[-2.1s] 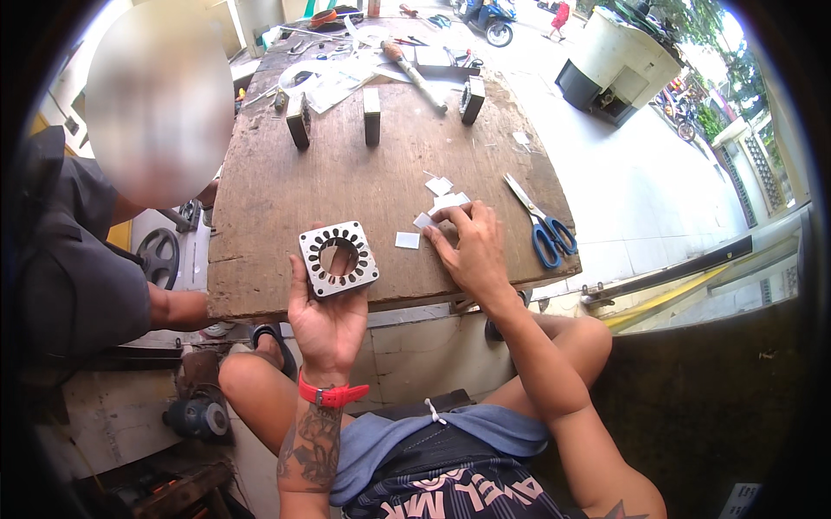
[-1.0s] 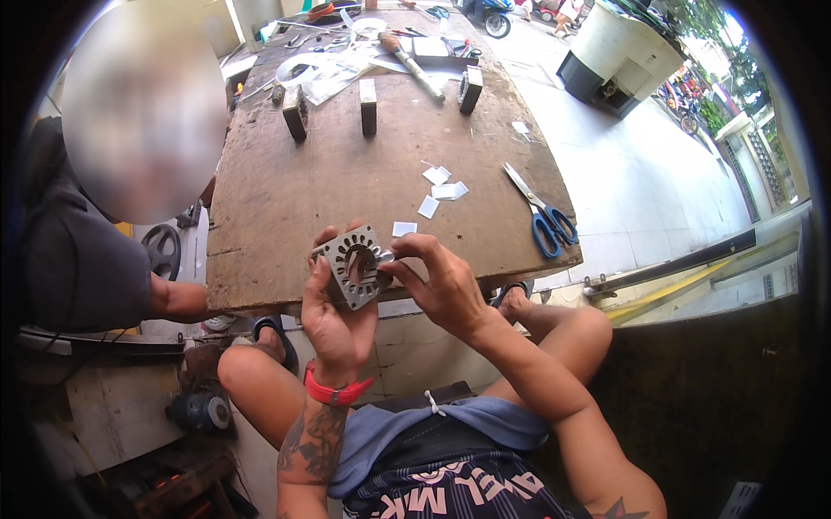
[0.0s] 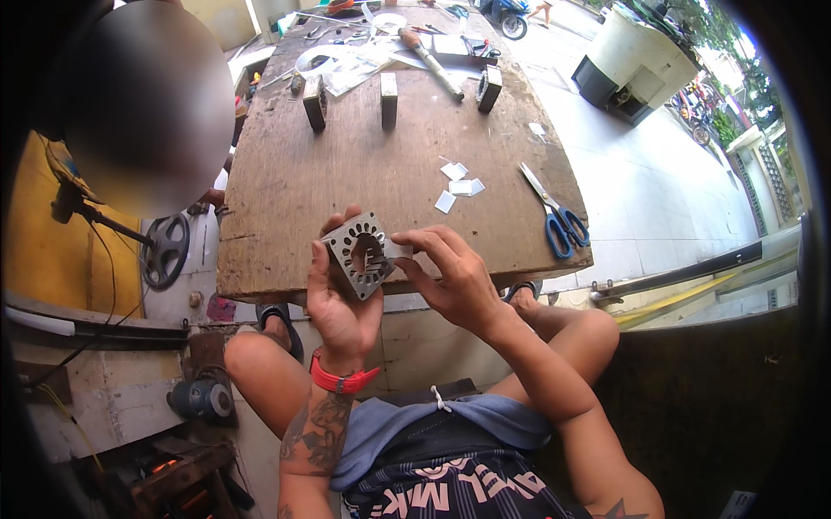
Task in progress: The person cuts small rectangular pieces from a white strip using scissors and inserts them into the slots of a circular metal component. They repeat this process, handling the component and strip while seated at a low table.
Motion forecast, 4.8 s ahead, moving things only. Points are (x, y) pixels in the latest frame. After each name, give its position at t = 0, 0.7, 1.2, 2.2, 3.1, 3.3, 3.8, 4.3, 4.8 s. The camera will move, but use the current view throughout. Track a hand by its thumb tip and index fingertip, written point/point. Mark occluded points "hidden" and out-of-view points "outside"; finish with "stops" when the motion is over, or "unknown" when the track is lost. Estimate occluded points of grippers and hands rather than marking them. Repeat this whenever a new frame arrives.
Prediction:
square metal stator core with slotted round bore: (360, 256) (369, 261) (362, 257) (366, 249) (368, 255) (369, 255) (343, 244) (363, 246) (372, 254)
small white insulation piece: (444, 201) (444, 201) (444, 201) (403, 243) (391, 256) (388, 248) hidden hidden hidden
left hand: (307, 245)/(336, 214) (354, 258)/(349, 218) (324, 256)/(336, 221) (320, 255)/(341, 203) (333, 262)/(347, 211) (333, 262)/(346, 211) (284, 245)/(322, 209) (319, 245)/(344, 212) (342, 256)/(347, 212)
right hand: (402, 266)/(400, 237) (411, 267)/(410, 251) (390, 275)/(396, 240) (412, 256)/(405, 232) (399, 269)/(401, 250) (403, 271)/(401, 249) (448, 214)/(447, 192) (446, 220)/(448, 202) (411, 257)/(410, 240)

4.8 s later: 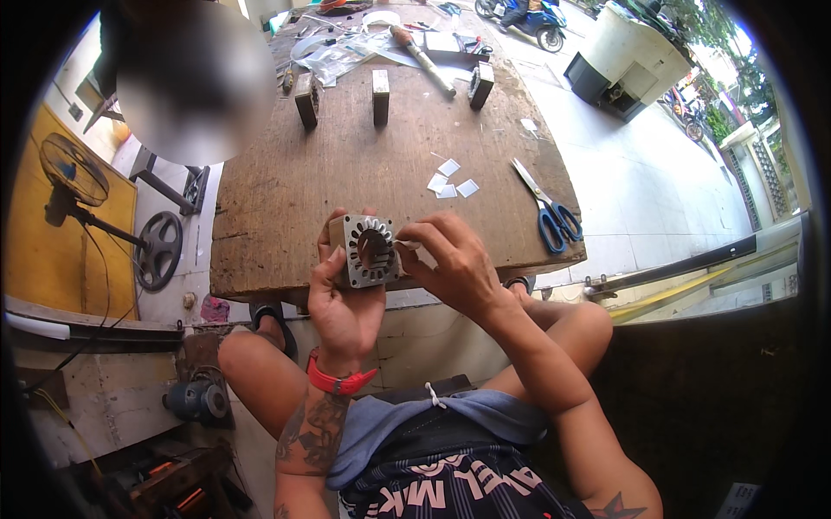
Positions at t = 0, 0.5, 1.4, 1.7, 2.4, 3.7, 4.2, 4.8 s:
square metal stator core with slotted round bore: (365, 250) (364, 251) (361, 251) (361, 252) (363, 254) (358, 258) (364, 261) (334, 252)
small white insulation piece: (467, 187) (467, 187) (467, 187) (467, 187) (467, 187) (410, 253) (397, 259) hidden
right hand: (404, 253)/(402, 236) (402, 252)/(395, 221) (411, 244)/(408, 218) (405, 248)/(405, 225) (395, 257)/(395, 223) (418, 267)/(416, 244) (399, 268)/(396, 249) (404, 259)/(412, 220)

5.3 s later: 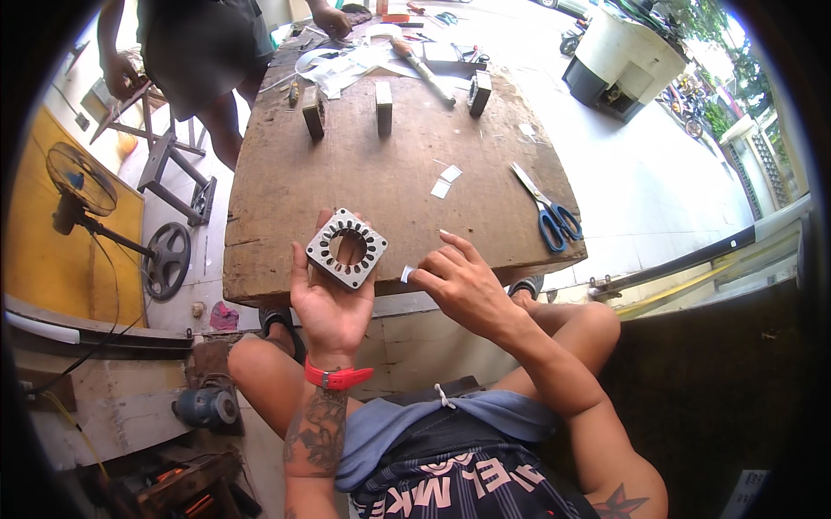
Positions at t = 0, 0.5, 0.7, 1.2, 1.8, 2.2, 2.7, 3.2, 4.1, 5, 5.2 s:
square metal stator core with slotted round bore: (347, 248) (370, 257) (379, 262) (372, 266) (362, 263) (369, 268) (350, 253) (371, 262) (367, 264) (356, 263) (356, 252)
small white insulation piece: (408, 274) (415, 253) (412, 252) (387, 249) hidden hidden hidden hidden hidden hidden hidden
small white insulation piece: (440, 188) (440, 188) (440, 188) (440, 188) (440, 188) (440, 188) (412, 228) (408, 258) (394, 257) hidden hidden
left hand: (291, 245)/(329, 213) (325, 249)/(351, 212) (332, 254)/(360, 215) (322, 259)/(349, 217) (307, 263)/(334, 221) (315, 268)/(348, 219) (295, 252)/(340, 222) (345, 265)/(348, 219) (336, 270)/(343, 222) (311, 256)/(342, 217) (308, 250)/(339, 214)
right hand: (420, 284)/(413, 271) (418, 261)/(412, 241) (415, 262)/(414, 245) (408, 272)/(396, 250) (398, 279)/(399, 251) (430, 223)/(386, 239) (408, 274)/(422, 239) (411, 272)/(410, 245) (400, 270)/(399, 248) (434, 218)/(455, 184) (427, 242)/(447, 200)

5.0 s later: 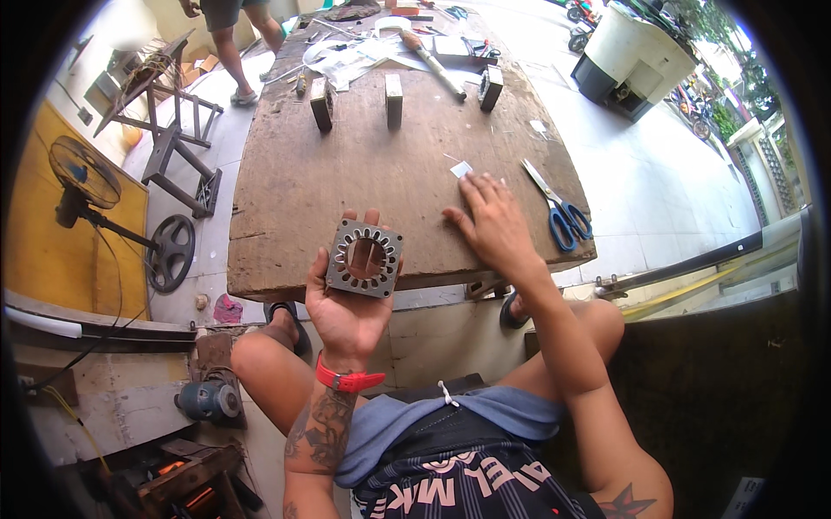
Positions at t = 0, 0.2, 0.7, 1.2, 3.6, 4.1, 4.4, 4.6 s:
square metal stator core with slotted round bore: (364, 258) (363, 247) (358, 245) (368, 256) (373, 175) stops
long white insulation strip: (321, 54) (321, 54) (321, 54) (321, 54) (321, 54) (325, 43) (294, 25) (282, 63)
small white insulation piece: (461, 170) (461, 170) (416, 265) (417, 254) hidden hidden hidden hidden
left hand: (318, 250)/(350, 211) (314, 245)/(346, 208) (312, 241)/(344, 206) (329, 250)/(345, 216) (380, 49)/(368, 42) (367, 42)/(347, 40) outside (224, 93)/(222, 64)
right hand: (444, 213)/(465, 179) (436, 237)/(457, 195) (428, 279)/(424, 260) (423, 263)/(417, 239) unknown

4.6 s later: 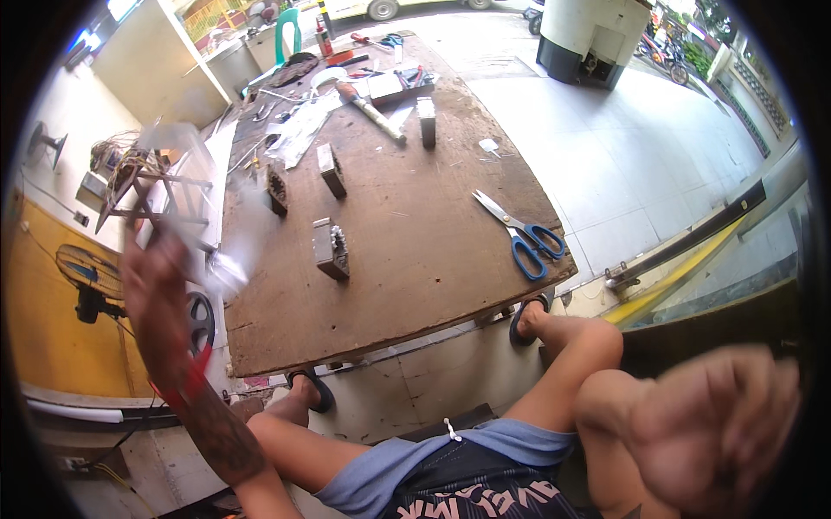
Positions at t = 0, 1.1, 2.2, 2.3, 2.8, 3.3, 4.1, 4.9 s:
square metal stator core with slotted round bore: (331, 249) (333, 238) (330, 230) stops
long white insulation strip: (208, 188) (380, 276) (376, 292) (375, 296) (381, 278) (393, 297) (413, 293) (420, 259)
left hand: (167, 240)/(162, 204) (345, 268)/(318, 205) (231, 321)/(228, 306) (231, 322)/(229, 308) (240, 333)/(230, 314) (282, 361)/(276, 357) (393, 344)/(385, 294) (364, 359)/(337, 308)

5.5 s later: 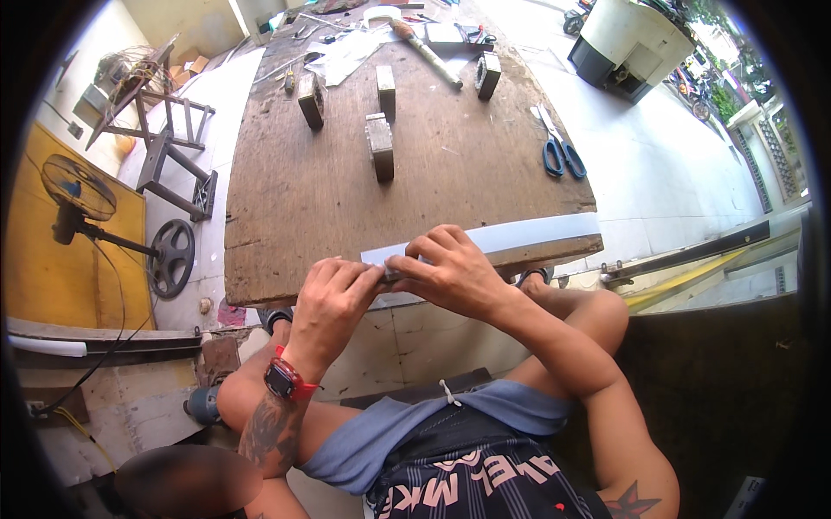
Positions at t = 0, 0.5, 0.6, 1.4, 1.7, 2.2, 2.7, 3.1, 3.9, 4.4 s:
long white insulation strip: (493, 237) (479, 231) (476, 230) (473, 232) (473, 233) (471, 233) (453, 245) (458, 245) (463, 243) (476, 241)
left hand: (372, 293)/(376, 271) (337, 268)/(351, 248) (334, 271)/(350, 252) (333, 275)/(349, 254) (330, 275)/(350, 253) (321, 292)/(336, 264) (331, 305)/(337, 276) (333, 311)/(343, 267) (358, 312)/(363, 266) (376, 310)/(378, 265)
right hand: (403, 285)/(395, 266) (392, 262)/(371, 247) (395, 263)/(370, 247) (401, 264)/(372, 252) (400, 264)/(371, 251) (393, 263)/(356, 252) (369, 274)/(351, 262) (388, 278)/(367, 266) (405, 276)/(386, 263) (422, 274)/(404, 261)

